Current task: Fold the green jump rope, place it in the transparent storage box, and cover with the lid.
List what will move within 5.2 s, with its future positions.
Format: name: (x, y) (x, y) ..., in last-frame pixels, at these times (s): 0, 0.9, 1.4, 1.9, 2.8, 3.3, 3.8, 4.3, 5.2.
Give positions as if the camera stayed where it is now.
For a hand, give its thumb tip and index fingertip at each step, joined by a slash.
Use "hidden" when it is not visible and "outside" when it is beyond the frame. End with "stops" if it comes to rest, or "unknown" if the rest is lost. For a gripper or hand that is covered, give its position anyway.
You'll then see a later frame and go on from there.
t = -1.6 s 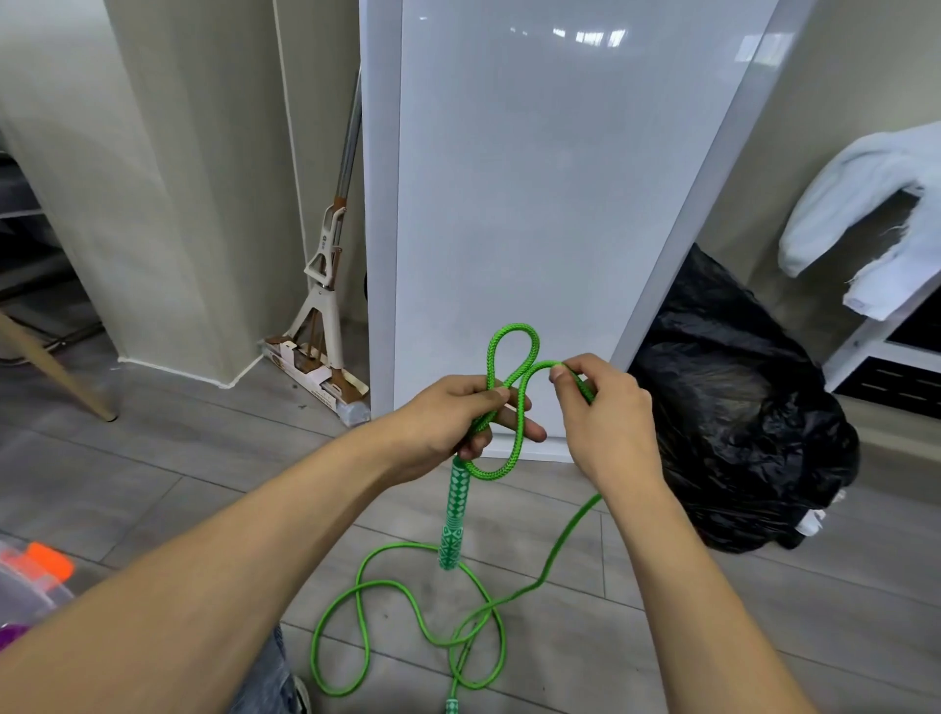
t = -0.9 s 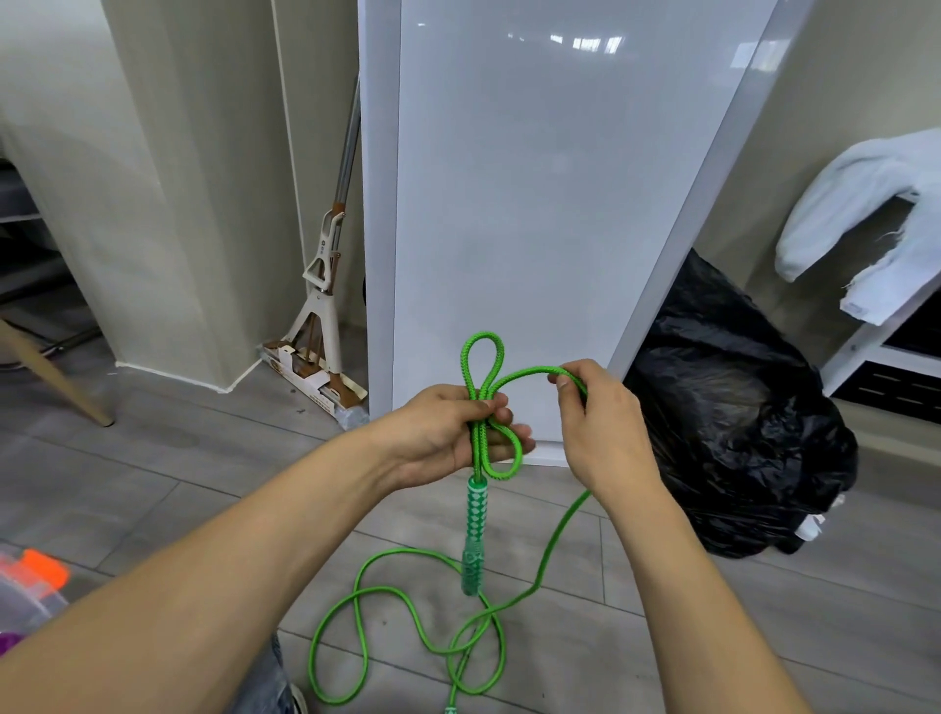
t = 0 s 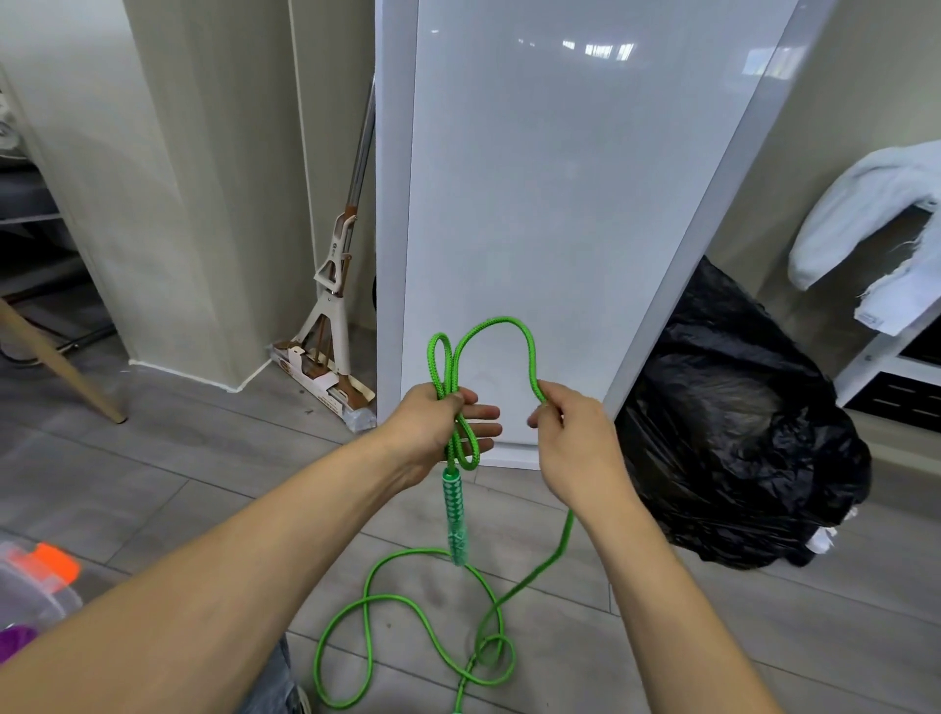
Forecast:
green jump rope: (454, 412) (455, 410) (404, 376) (420, 365) (503, 423) (486, 433) (393, 374) (457, 405) (396, 374)
left hand: (456, 396)/(473, 404) (456, 388)/(469, 394) (409, 355)/(418, 354) (430, 348)/(427, 361) (516, 418)/(519, 435) (512, 414)/(506, 434) (400, 347)/(409, 365) (471, 380)/(486, 399) (395, 344)/(401, 353)
right hand: (550, 405)/(530, 392) (477, 417)/(462, 404) (482, 446)/(472, 467) (554, 405)/(552, 426) (534, 391)/(532, 405) (533, 392)/(539, 412) (610, 404)/(601, 418) (517, 403)/(514, 398) (492, 474)/(484, 508)

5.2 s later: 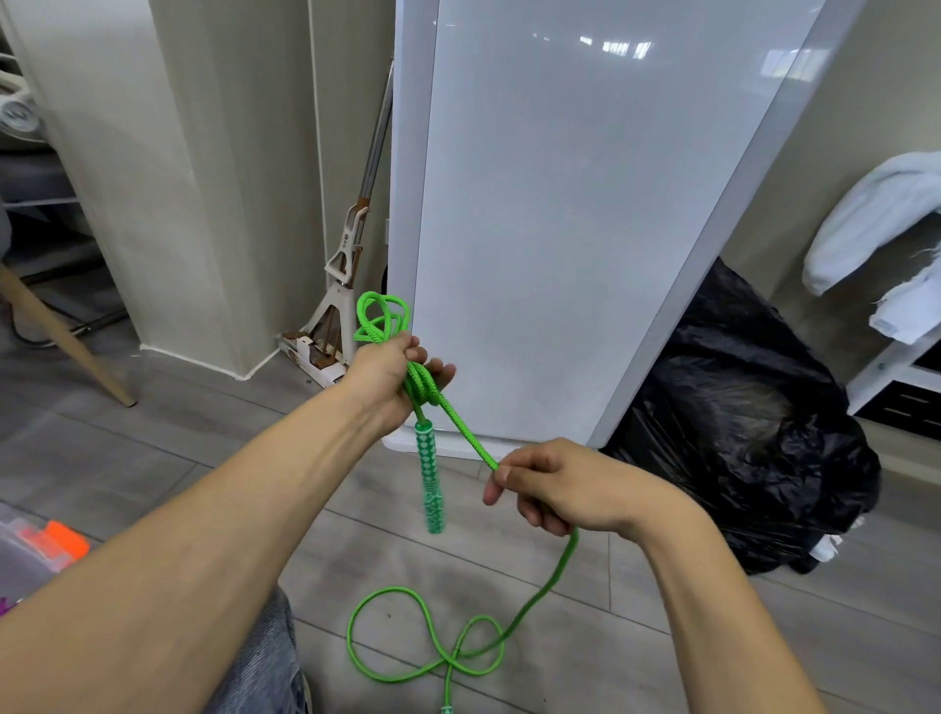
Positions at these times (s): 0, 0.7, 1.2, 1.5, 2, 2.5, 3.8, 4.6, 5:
green jump rope: (407, 365) (465, 399) (494, 420) (483, 412) (378, 356) (458, 388) (366, 342) (502, 394) (491, 377)
left hand: (406, 336)/(413, 345) (485, 372)/(487, 385) (517, 413)/(525, 425) (512, 409)/(493, 431) (387, 336)/(388, 350) (472, 378)/(475, 381) (371, 329)/(374, 331) (521, 389)/(524, 409) (502, 372)/(497, 386)
right hand: (501, 468)/(491, 502) (526, 411)/(518, 433) (540, 390)/(535, 405) (526, 407)/(535, 430) (598, 415)/(593, 441) (537, 392)/(521, 409) (508, 458)/(505, 490) (533, 386)/(528, 413) (531, 388)/(525, 416)

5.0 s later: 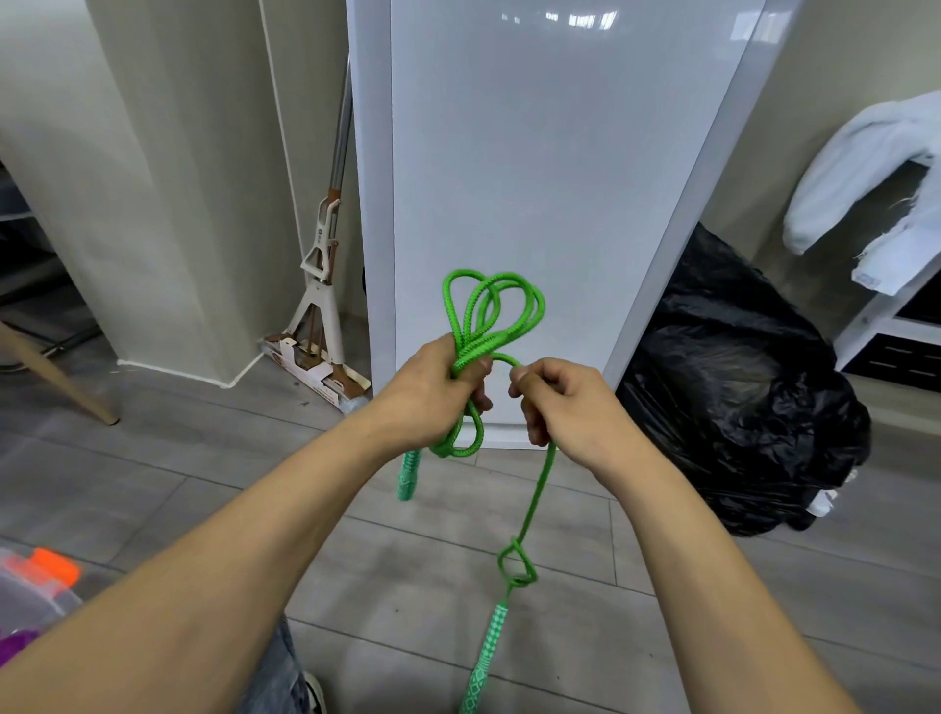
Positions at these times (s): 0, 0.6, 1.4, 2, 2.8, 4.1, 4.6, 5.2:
green jump rope: (475, 361) (338, 305) (382, 324) (488, 389) (425, 337) (470, 369) (457, 355) (406, 341)
left hand: (486, 354)/(482, 369) (341, 293)/(347, 306) (395, 317)/(398, 334) (523, 408)/(514, 410) (456, 317)/(445, 323) (510, 380)/(486, 389) (494, 349)/(498, 362) (431, 316)/(428, 338)
right hand: (517, 368)/(513, 397) (533, 521)/(543, 502) (548, 429)/(546, 413) (562, 370)/(565, 376) (426, 532)/(432, 482) (557, 383)/(552, 389) (545, 383)/(529, 378) (582, 411)/(584, 446)

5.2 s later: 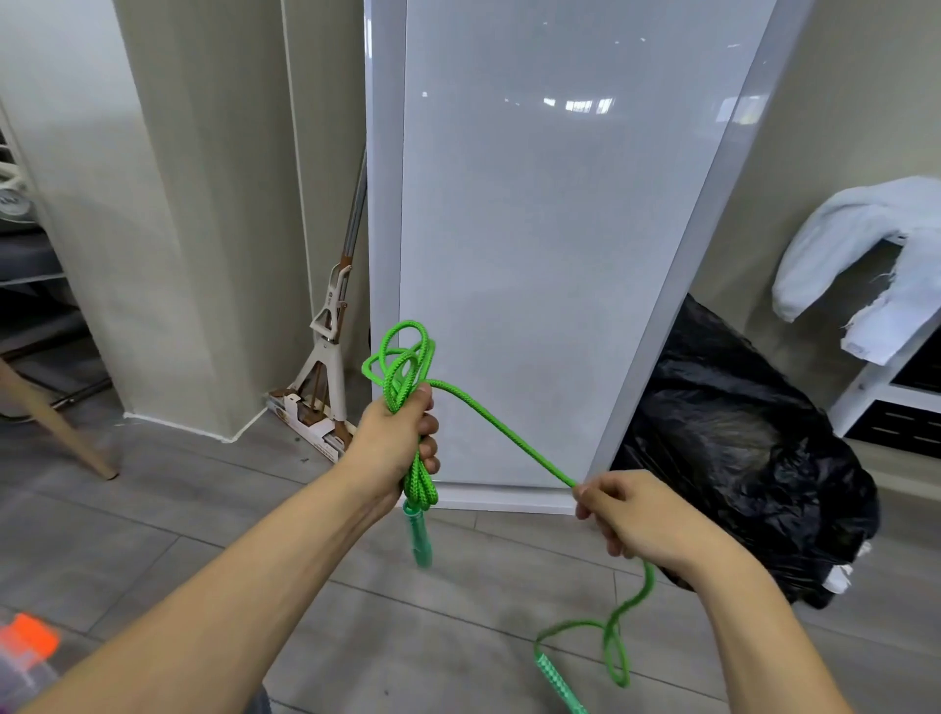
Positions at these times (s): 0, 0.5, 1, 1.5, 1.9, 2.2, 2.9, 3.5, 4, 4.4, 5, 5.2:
green jump rope: (406, 409) (437, 434) (468, 458) (386, 404) (391, 389) (486, 444) (410, 401) (406, 409) (452, 434) (409, 419) (480, 542) (511, 549)
left hand: (430, 386)/(427, 407) (459, 418)/(465, 440) (493, 443)/(500, 457) (395, 387)/(398, 393) (416, 376)/(421, 401) (512, 435)/(518, 443) (422, 392)/(419, 403) (427, 400)/(431, 402) (482, 425)/(482, 433) (437, 408)/(434, 425) (437, 530)/(445, 532) (474, 544)/(482, 550)
right hand: (576, 482)/(579, 517) (523, 447)/(504, 453) (494, 459)/(490, 475) (479, 488)/(475, 525) (529, 457)/(524, 481) (536, 434)/(531, 458) (547, 460)/(559, 499) (570, 423)/(562, 442) (472, 465)/(479, 476) (533, 502)/(537, 517) (513, 481)/(516, 468) (533, 473)/(532, 464)

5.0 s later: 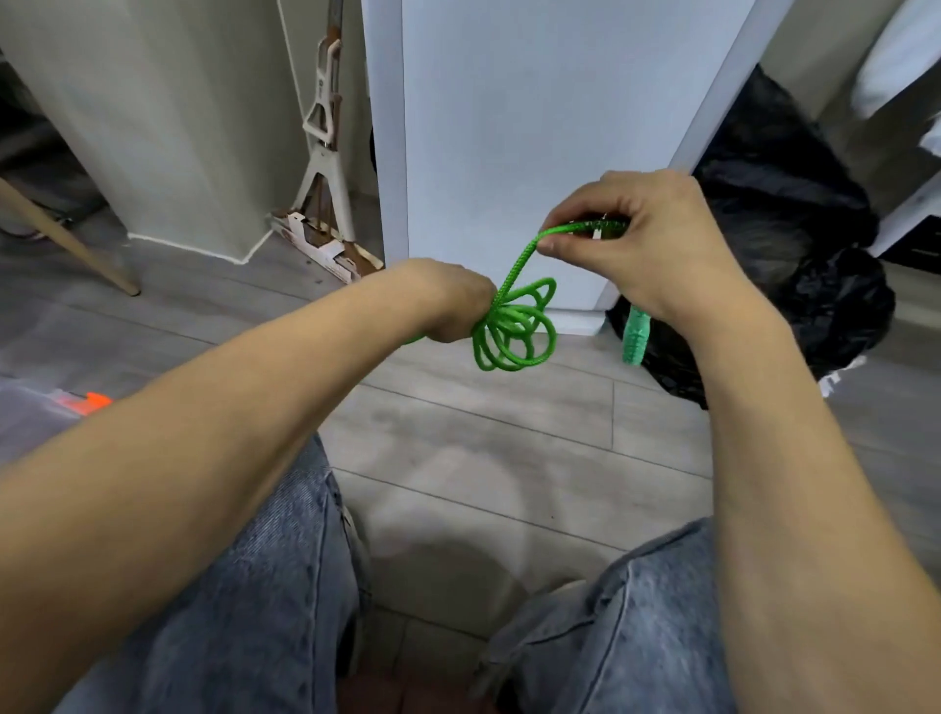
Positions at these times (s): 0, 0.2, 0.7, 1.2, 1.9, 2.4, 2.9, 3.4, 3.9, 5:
green jump rope: (500, 314) (531, 319) (484, 205) (513, 315) (484, 288) (451, 221) (406, 189) (472, 258) (539, 249) (547, 231)
left hand: (457, 311)/(464, 314) (493, 318)/(501, 323) (478, 213)/(475, 201) (489, 301)/(500, 303) (459, 300)/(461, 310) (465, 238)/(464, 240) (421, 202)/(425, 209) (424, 271)/(434, 265) (561, 271)/(539, 294) (564, 264)/(558, 276)
right hand: (539, 242)/(542, 231) (558, 241)/(558, 234) (531, 261)/(506, 279) (529, 269)/(534, 267) (636, 237)/(648, 238) (526, 270)/(514, 281) (556, 259)/(539, 293) (518, 236)/(503, 249) (566, 260)/(554, 274) (569, 243)/(559, 256)

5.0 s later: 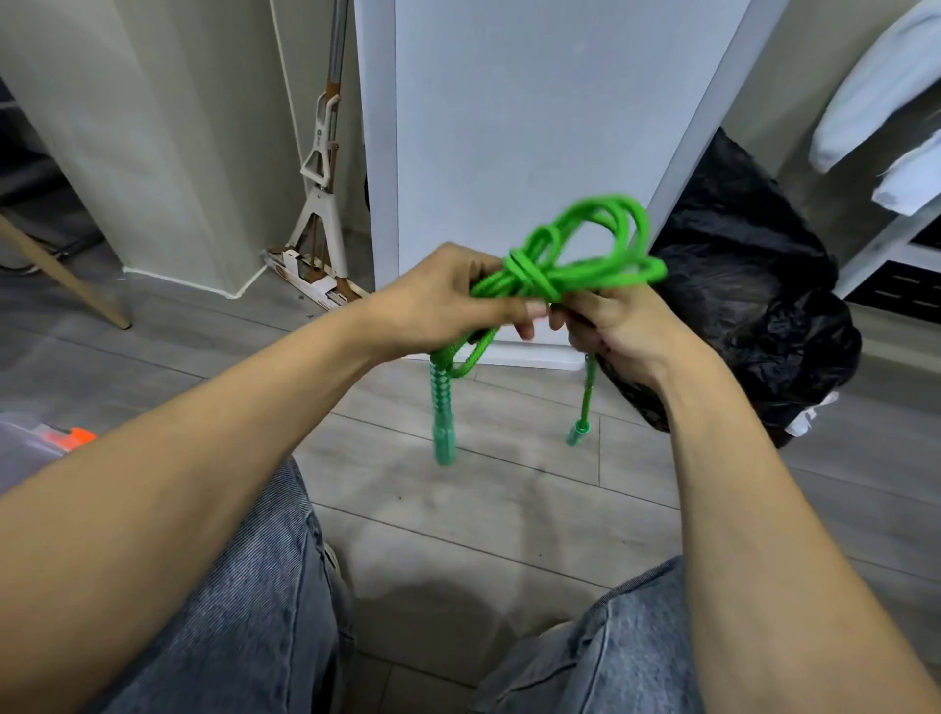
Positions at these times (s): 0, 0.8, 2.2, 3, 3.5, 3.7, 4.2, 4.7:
green jump rope: (525, 280) (519, 321) (471, 258) (467, 261) (470, 257) (465, 247) (458, 241) (470, 248)
left hand: (540, 311)/(535, 321) (509, 357)/(515, 356) (489, 284)/(498, 287) (480, 277)/(486, 290) (481, 263)/(488, 283) (472, 252)/(479, 266) (448, 257)/(465, 264) (471, 273)/(472, 259)
right hand: (546, 290)/(537, 302) (529, 305)/(533, 308) (564, 234)/(564, 249) (543, 241)/(552, 258) (554, 258)/(552, 277) (536, 277)/(533, 291) (513, 280)/(510, 294) (500, 295)/(501, 303)

